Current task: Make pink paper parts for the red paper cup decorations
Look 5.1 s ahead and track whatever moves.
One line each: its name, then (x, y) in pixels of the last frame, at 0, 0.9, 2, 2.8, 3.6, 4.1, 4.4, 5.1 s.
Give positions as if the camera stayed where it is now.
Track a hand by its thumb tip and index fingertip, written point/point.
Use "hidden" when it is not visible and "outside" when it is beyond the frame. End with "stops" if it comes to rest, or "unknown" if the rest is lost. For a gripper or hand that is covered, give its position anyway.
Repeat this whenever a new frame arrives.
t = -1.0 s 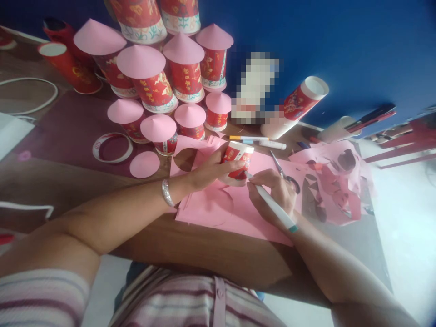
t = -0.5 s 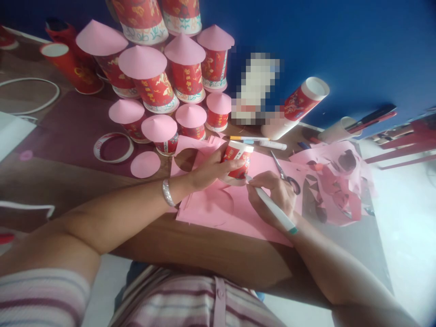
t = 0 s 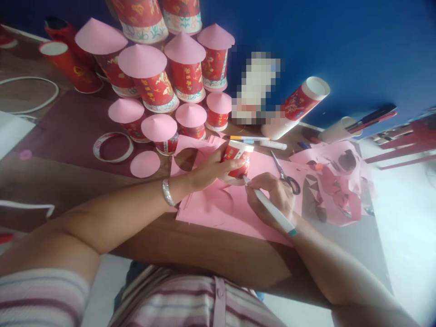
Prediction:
white marker with green end: (272, 209) (271, 218) (270, 215) (268, 213) (266, 214) (270, 210) (275, 215) (268, 217)
right hand: (249, 182)/(248, 191) (244, 191)/(244, 197) stops

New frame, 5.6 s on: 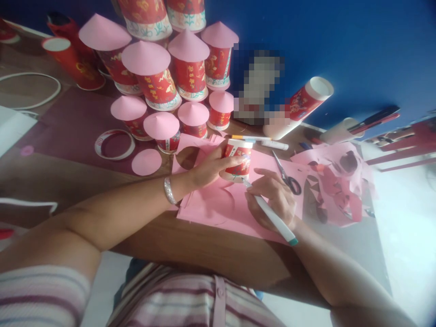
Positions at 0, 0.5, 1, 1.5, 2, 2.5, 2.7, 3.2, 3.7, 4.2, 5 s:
white marker with green end: (273, 217) (269, 219) (272, 214) (271, 211) (271, 212) (270, 211) (270, 211) (270, 212) (274, 204) (272, 212) (270, 210)

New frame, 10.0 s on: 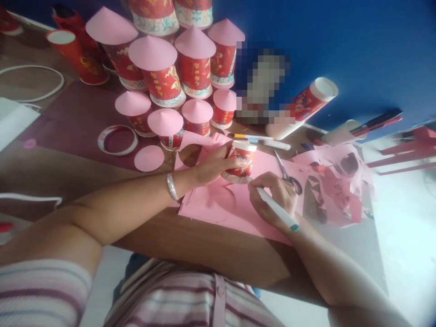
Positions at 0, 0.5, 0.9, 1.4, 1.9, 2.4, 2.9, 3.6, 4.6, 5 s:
white marker with green end: (275, 207) (274, 208) (272, 209) (277, 213) (276, 212) (274, 210) (274, 208) (275, 204) (272, 218) (271, 218)
right hand: (253, 182)/(251, 190) (251, 183)/(250, 192) (250, 184)/(248, 192) (251, 185)/(249, 194) (252, 186)/(249, 191) (251, 184)/(248, 189) (250, 181)/(248, 189) (252, 179)/(251, 185) (247, 192)/(246, 200) (247, 191)/(246, 200)

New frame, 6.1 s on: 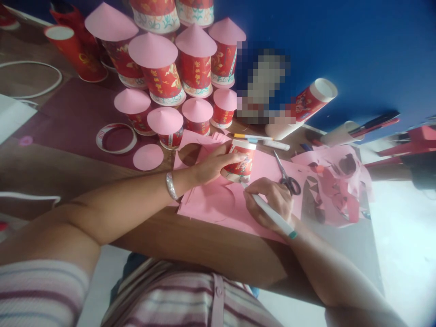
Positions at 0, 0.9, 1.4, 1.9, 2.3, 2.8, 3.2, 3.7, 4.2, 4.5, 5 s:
white marker with green end: (272, 214) (273, 211) (275, 212) (271, 214) (269, 213) (273, 217) (271, 218) (266, 218) (267, 215) (269, 215) (264, 218)
left hand: (253, 157)/(248, 155) (253, 157)/(248, 154) (253, 158)/(247, 153) (252, 157)/(246, 157) (254, 159)/(247, 155) (253, 159)/(246, 155) (254, 161)/(245, 154) (260, 162)/(245, 154) (258, 163)/(244, 152) (258, 163)/(244, 152) (262, 165)/(243, 153)

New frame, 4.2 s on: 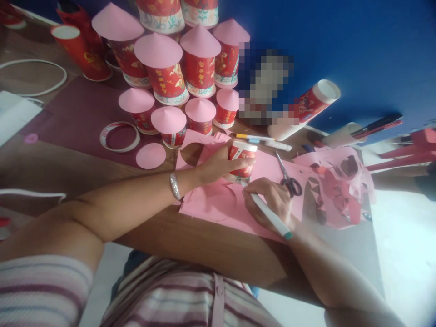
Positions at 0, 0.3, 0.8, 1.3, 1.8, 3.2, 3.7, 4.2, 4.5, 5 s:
white marker with green end: (269, 214) (270, 215) (266, 217) (264, 214) (264, 215) (276, 214) (278, 216) (273, 215) stops
left hand: (260, 163)/(246, 152) (260, 163)/(246, 152) (264, 165)/(245, 153) (262, 167)/(245, 153) (262, 167)/(246, 153) (253, 152)/(247, 148) (258, 162)/(246, 154) stops

